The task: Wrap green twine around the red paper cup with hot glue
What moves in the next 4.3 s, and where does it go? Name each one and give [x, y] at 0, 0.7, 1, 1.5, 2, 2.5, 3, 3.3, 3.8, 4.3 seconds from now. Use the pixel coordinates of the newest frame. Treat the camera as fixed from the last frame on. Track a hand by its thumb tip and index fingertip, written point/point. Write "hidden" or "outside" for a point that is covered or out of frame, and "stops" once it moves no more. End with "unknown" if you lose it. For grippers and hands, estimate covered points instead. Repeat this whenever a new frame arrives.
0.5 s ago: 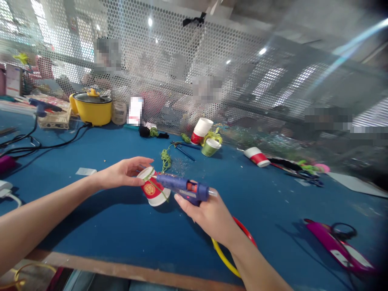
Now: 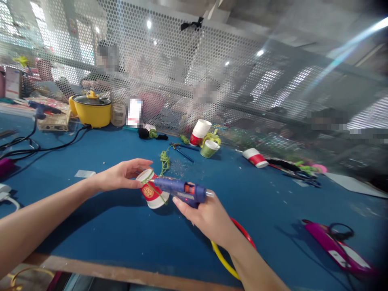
red and white paper cup: [153, 190] [153, 190] [153, 190] [154, 190] [154, 190] [152, 188] [152, 187] [151, 188] [149, 195] [151, 198]
blue hot glue gun: [184, 190] [189, 186] [184, 191] [188, 188] [189, 181] [199, 165] [199, 169] [201, 172] stops
right hand: [176, 197]/[176, 203] [180, 193]/[177, 197] [175, 198]/[176, 204] [178, 195]/[177, 202] [179, 189]/[178, 197] [191, 169]/[193, 176] [198, 171]/[204, 176] [156, 191]/[166, 187] [165, 182]/[161, 183] [164, 178]/[162, 184]

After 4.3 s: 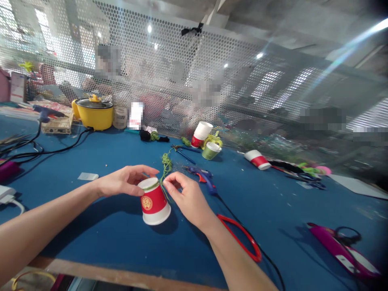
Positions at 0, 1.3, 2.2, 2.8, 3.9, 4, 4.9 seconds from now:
red and white paper cup: [154, 201] [156, 197] [155, 198] [151, 200] [155, 195] [155, 194] [155, 191]
blue hot glue gun: [204, 175] [204, 175] [204, 175] [204, 175] [202, 174] [202, 172] [193, 182]
left hand: [146, 195]/[158, 175] [159, 190]/[158, 168] [156, 192]/[158, 167] [154, 186]/[157, 170] [149, 187]/[157, 172] [150, 187]/[157, 171] [150, 180]/[154, 166]
right hand: [166, 181]/[164, 186] [168, 178]/[164, 179] [164, 181]/[163, 186] [161, 186]/[159, 189] [207, 183]/[208, 182] [206, 181]/[205, 178] [180, 193]/[178, 196]

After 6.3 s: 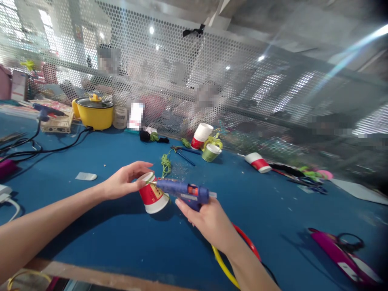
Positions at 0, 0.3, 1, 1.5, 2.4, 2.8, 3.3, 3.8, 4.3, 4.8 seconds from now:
blue hot glue gun: [188, 192] [190, 189] [189, 188] [189, 191] [190, 188] [191, 190] [189, 191] [189, 193] [191, 189] [211, 168]
right hand: [179, 198]/[174, 199] [181, 195]/[177, 197] [181, 194]/[176, 195] [180, 198]/[175, 198] [182, 194]/[180, 201] [182, 195]/[179, 201] [180, 198]/[176, 199] [180, 198]/[175, 200] [182, 196]/[180, 202] [201, 171]/[202, 180]

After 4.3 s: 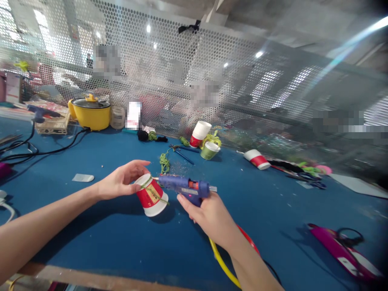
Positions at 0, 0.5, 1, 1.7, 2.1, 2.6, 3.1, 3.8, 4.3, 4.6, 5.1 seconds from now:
red and white paper cup: [152, 195] [151, 193] [151, 193] [151, 198] [152, 198] [151, 201] [151, 201] [151, 201] [152, 201] [150, 203] [148, 202]
blue hot glue gun: [189, 188] [209, 166] [198, 172] [200, 178] stops
left hand: [143, 187]/[151, 165] [143, 186]/[150, 164] [144, 187]/[150, 165] [146, 191]/[153, 175] [147, 197]/[155, 178] [146, 200]/[156, 174] [146, 200]/[156, 169] [146, 201]/[156, 167] [149, 198]/[154, 172] [146, 200]/[156, 175] [148, 202]/[156, 176]
right hand: [180, 195]/[178, 202] [199, 169]/[200, 179] [197, 171]/[202, 179] [160, 189]/[164, 197] [162, 184]/[164, 193] [161, 180]/[162, 187] [160, 181]/[162, 188] [160, 183]/[162, 190] [162, 183]/[165, 189] [163, 185]/[167, 192] [163, 187]/[164, 193]

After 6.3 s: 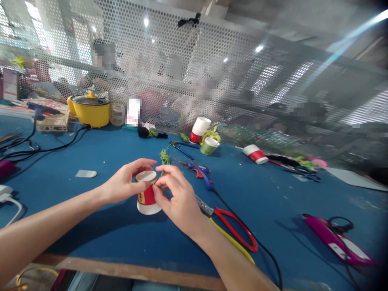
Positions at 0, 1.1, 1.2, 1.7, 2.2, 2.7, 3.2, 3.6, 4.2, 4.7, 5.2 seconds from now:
red and white paper cup: [147, 192] [150, 184] [151, 185] stops
blue hot glue gun: [201, 171] [201, 166] [206, 159] [192, 180] [186, 185] [184, 186] [188, 183] [187, 185] [190, 181] stops
left hand: [150, 184]/[157, 165] [148, 178]/[153, 163] [148, 178]/[153, 163] [149, 174]/[152, 161] [148, 175]/[152, 161] [148, 177]/[152, 161] stops
right hand: [158, 186]/[157, 192] [203, 175]/[203, 171] [203, 171]/[203, 167] [180, 189]/[179, 193] [177, 192]/[173, 192] [176, 193]/[174, 195] [178, 190]/[175, 193] [178, 192]/[176, 195] [180, 190]/[176, 193] [180, 188]/[177, 192] [180, 187]/[177, 191]

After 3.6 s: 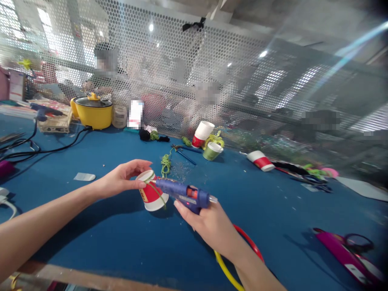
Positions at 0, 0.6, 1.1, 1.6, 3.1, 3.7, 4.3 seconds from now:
red and white paper cup: [153, 191] [152, 192] [152, 192] [153, 192] [153, 192] [152, 191] [153, 201]
blue hot glue gun: [187, 194] [191, 191] [191, 187] [191, 188] [209, 167] [208, 180] [208, 180]
left hand: [147, 184]/[151, 166] [146, 184]/[152, 167] [145, 184]/[152, 167] [145, 185]/[152, 165] [145, 185]/[151, 167] [146, 185]/[151, 167] [147, 195]/[155, 176]
right hand: [178, 201]/[176, 204] [180, 199]/[176, 202] [181, 196]/[177, 200] [181, 196]/[177, 200] [199, 169]/[201, 178] [169, 191]/[177, 188] [164, 188]/[160, 189]

